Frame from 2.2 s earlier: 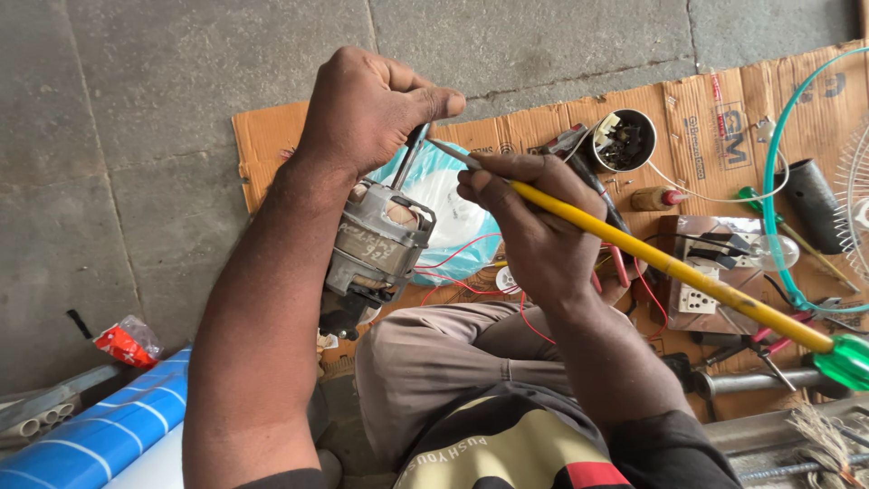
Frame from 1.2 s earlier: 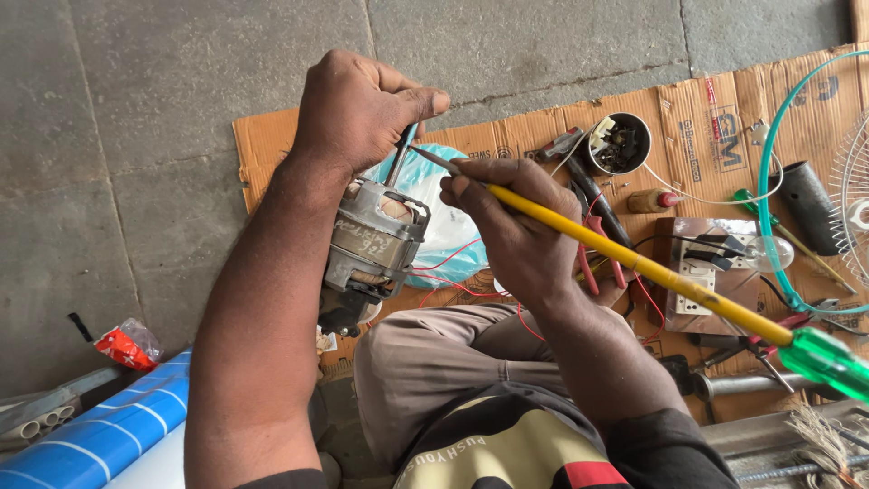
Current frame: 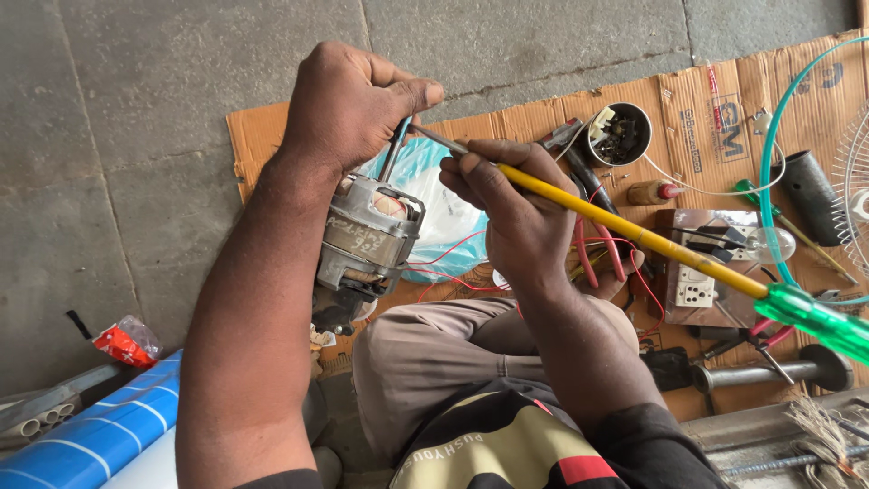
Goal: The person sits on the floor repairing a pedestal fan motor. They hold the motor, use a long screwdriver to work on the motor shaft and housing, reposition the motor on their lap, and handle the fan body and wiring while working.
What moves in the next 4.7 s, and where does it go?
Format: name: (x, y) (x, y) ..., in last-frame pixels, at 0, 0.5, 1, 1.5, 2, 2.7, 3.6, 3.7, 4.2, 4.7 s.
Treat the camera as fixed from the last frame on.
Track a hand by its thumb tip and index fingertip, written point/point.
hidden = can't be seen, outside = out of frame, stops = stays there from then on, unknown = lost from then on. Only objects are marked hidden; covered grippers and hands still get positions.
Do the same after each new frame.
long yellow screwdriver with green handle: (641, 236) (638, 238) (635, 243) (639, 250) (643, 254) (627, 244) (623, 246) (628, 238) (629, 242) (627, 249)

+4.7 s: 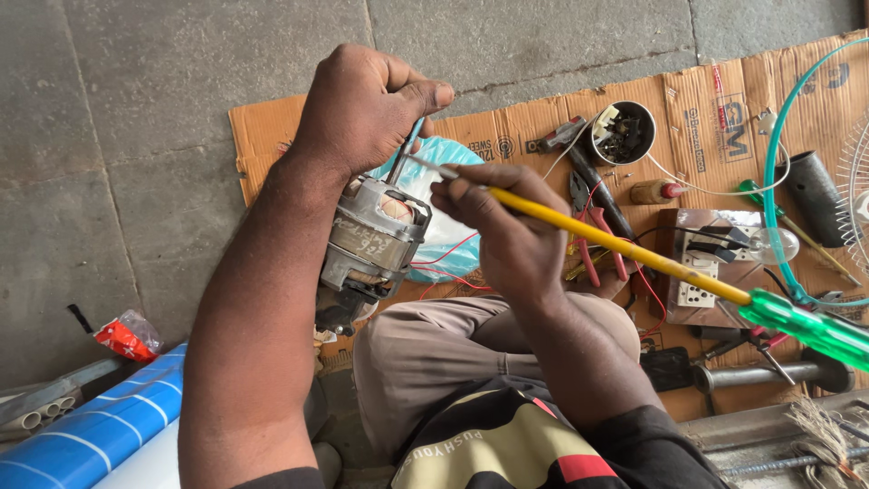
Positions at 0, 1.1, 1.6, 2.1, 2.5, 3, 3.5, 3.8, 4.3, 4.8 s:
long yellow screwdriver with green handle: (630, 250) (656, 247) (659, 242) (667, 237) (661, 237) (655, 238) (657, 241) (661, 244) (662, 246) (653, 242)

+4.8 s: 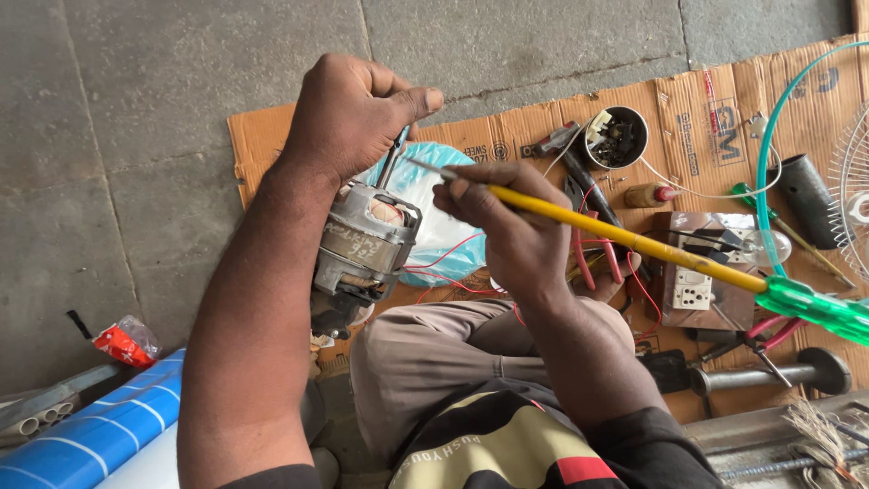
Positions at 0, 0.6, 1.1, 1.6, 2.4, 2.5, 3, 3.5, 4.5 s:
left hand: (438, 97)/(418, 105) (434, 96)/(418, 121) (423, 86)/(424, 112) (427, 102)/(417, 111) (433, 108)/(412, 104) (430, 107)/(412, 105) (430, 104)/(419, 109) (432, 105)/(416, 106) (438, 109)/(412, 107)
right hand: (467, 189)/(461, 176) (461, 187)/(457, 175) (456, 189)/(451, 174) (455, 190)/(450, 175) (481, 197)/(476, 182) (475, 194)/(470, 179) (462, 196)/(456, 183) (457, 197)/(452, 181) (454, 202)/(451, 188)

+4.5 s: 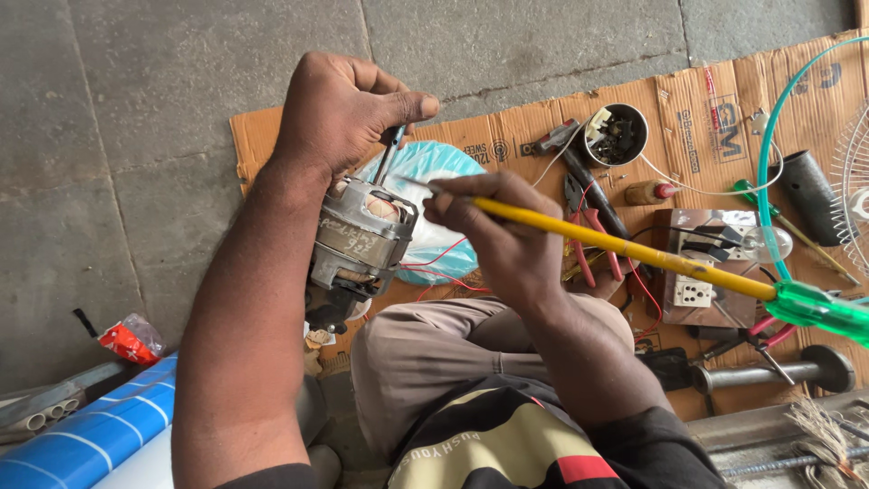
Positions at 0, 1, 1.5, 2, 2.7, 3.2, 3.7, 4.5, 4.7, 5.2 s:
long yellow screwdriver with green handle: (641, 254) (640, 233) (643, 227) (641, 231) (646, 233) (649, 234) (650, 250) (599, 268) (588, 260) (628, 272)
pedestal fan with exposed metal motor: (357, 240) (356, 241) (356, 241) (357, 240) (358, 240) (358, 240) (350, 243) (315, 208) (319, 204) (324, 203)
left hand: (434, 106)/(409, 104) (411, 92)/(418, 113) (417, 102)/(413, 109) (425, 107)/(415, 114) (429, 111)/(410, 113) (430, 115)/(402, 112) (430, 111)/(405, 109) (353, 140)/(332, 151) (368, 117)/(333, 150) (469, 292)/(478, 250)
right hand: (450, 198)/(447, 184) (452, 184)/(447, 169) (457, 180)/(451, 167) (456, 184)/(452, 173) (456, 183)/(452, 172) (458, 179)/(452, 165) (442, 195)/(434, 174) (488, 254)/(484, 240) (480, 257)/(478, 244) (488, 277)/(488, 263)

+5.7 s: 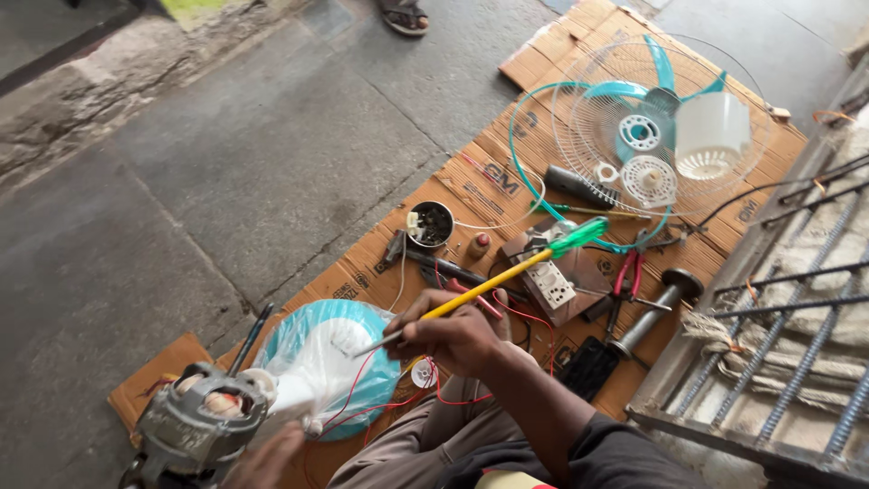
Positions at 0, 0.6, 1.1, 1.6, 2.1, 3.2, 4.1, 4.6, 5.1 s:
long yellow screwdriver with green handle: (494, 281) (460, 256) (527, 277) (532, 272) (519, 305) (409, 309) (348, 338) stops
pedestal fan with exposed metal motor: (201, 424) (226, 390) (206, 394) (209, 382) (213, 348) (221, 390) (251, 331) (266, 328) (273, 322)
left hand: (288, 432)/(292, 405) (255, 368)/(221, 342) (238, 403)/(174, 351) (286, 304)/(224, 295) (275, 287)/(265, 302) (205, 315)/(216, 330) (216, 294)/(216, 302) outside unknown
right hand: (413, 331)/(410, 326) (409, 345)/(408, 335) (422, 298)/(415, 292) (427, 318)/(420, 307) (421, 332)/(417, 328) (441, 336)/(433, 313) (332, 236)/(380, 293) (331, 248)/(366, 275) (343, 286)/(348, 289)

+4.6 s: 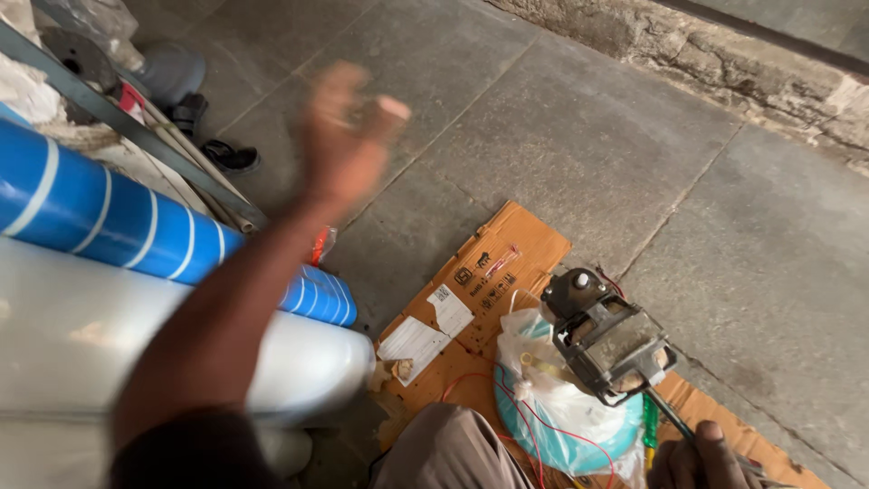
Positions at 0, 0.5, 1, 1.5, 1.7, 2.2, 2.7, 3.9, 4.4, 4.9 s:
pedestal fan with exposed metal motor: (607, 345) (615, 353) (603, 347) (622, 340) (628, 333) (631, 335) (623, 346) (626, 334) (633, 334) (625, 337)
right hand: (728, 415)/(698, 461) (680, 435)/(668, 433) (735, 454)/outside (724, 421)/(682, 480) (709, 384)/(675, 452) (698, 408)/(668, 424) (708, 420)/(672, 446) (728, 416)/(712, 425) (744, 429)/(745, 448) (749, 451)/(725, 479)

